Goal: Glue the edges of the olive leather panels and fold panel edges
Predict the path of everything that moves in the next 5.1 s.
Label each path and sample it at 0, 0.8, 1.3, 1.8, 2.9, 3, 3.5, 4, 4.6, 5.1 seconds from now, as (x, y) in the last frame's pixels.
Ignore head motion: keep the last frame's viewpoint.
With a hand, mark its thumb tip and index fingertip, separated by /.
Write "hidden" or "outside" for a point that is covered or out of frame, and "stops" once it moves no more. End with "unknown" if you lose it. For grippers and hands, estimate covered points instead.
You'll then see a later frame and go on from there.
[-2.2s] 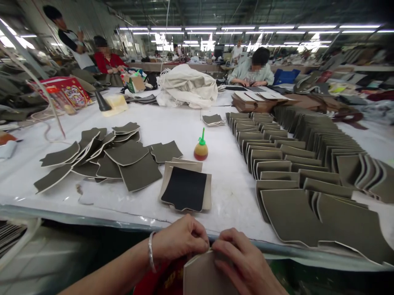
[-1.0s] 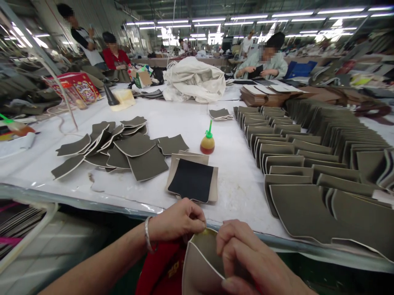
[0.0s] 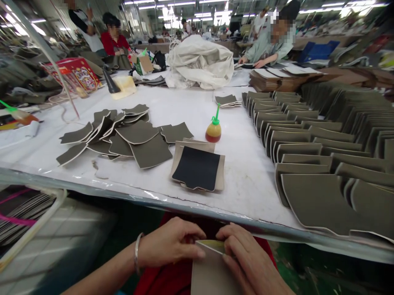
taupe and olive leather panel: (212, 273) (212, 272) (213, 275) (220, 277) (225, 276) (225, 276) (226, 277) (225, 278) (221, 272) (220, 277)
left hand: (208, 252)/(209, 248) (207, 252)/(212, 256) (207, 256)/(214, 263) (223, 256)/(220, 267) (222, 253)/(218, 264) (222, 252)/(218, 263) (222, 252)/(218, 262) (225, 252)/(224, 261) (211, 261)/(213, 253) (210, 253)/(203, 263)
right hand: (228, 253)/(224, 259) (224, 245)/(225, 256) (223, 246)/(225, 257) (229, 251)/(229, 257) (241, 256)/(248, 267) (243, 256)/(251, 269) (240, 255)/(244, 266) (237, 251)/(245, 268) (224, 262)/(219, 256) (215, 252)/(221, 265)

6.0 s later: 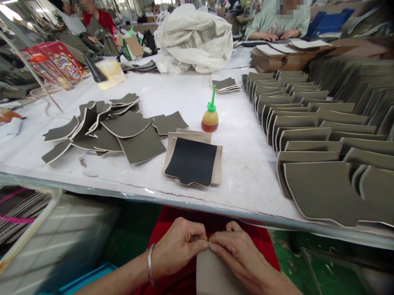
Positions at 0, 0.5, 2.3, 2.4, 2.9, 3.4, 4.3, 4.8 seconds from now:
taupe and olive leather panel: (217, 275) (219, 276) (157, 198) (141, 196) (141, 200) (152, 199) (182, 215) (191, 253)
stack of black and beige panels: (193, 161) (193, 161) (193, 161) (193, 161) (191, 162) (199, 159) (215, 155) (215, 155)
left hand: (209, 246)/(201, 255) (211, 243)/(202, 253) (122, 178)/(137, 183) (119, 174)/(134, 178) (121, 177)/(131, 181) (136, 176)/(141, 181) (166, 187)/(169, 196) (174, 226)/(175, 233)
right hand: (210, 243)/(217, 260) (208, 241)/(212, 253) (230, 159)/(236, 150) (225, 159)/(233, 148) (197, 147)/(212, 135) unknown

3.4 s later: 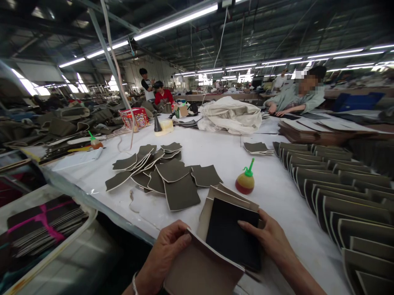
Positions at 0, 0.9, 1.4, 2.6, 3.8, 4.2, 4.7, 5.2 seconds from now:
taupe and olive leather panel: (202, 269) outside outside outside outside outside outside outside
stack of black and beige panels: (239, 228) (257, 229) stops
left hand: (192, 236)/(189, 240) (219, 260)/(215, 270) outside outside outside outside outside outside

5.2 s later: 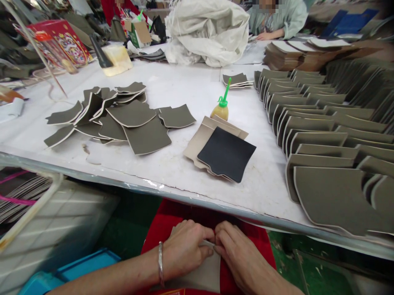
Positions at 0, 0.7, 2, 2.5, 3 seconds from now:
taupe and olive leather panel: (200, 273) (199, 275) (192, 260) (194, 261) (196, 259)
left hand: (210, 252)/(212, 253) (214, 251)/(214, 259) (190, 236)/(189, 235) (197, 235)/(191, 237) (194, 233)/(194, 232)
right hand: (220, 245)/(213, 249) (222, 250)/(216, 244) (205, 238)/(198, 216) (211, 238)/(201, 221) (209, 239)/(202, 219)

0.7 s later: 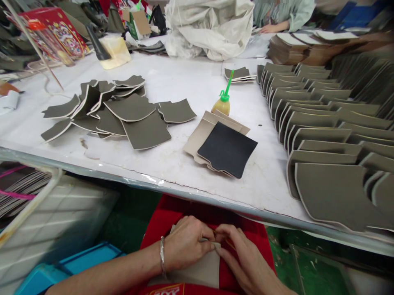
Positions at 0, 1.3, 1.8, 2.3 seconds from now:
taupe and olive leather panel: (198, 269) (192, 254) (194, 255) (196, 253)
left hand: (214, 246)/(214, 253) (190, 231)/(189, 230) (197, 230)/(191, 232) (194, 228)/(194, 227)
right hand: (222, 245)/(216, 239) (205, 233)/(198, 212) (211, 233)/(202, 216) (209, 234)/(203, 214)

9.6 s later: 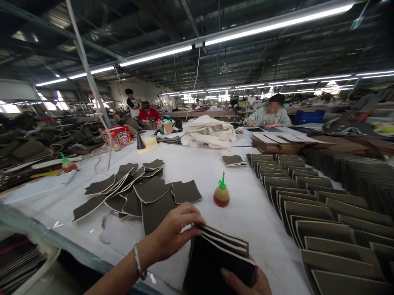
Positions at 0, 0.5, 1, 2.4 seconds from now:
stack of black and beige panels: (219, 262) (219, 266) (222, 270) (225, 273)
left hand: (202, 230)/(207, 228) (206, 229)/(207, 236) (227, 236)/(231, 236) (243, 238)/(243, 250)

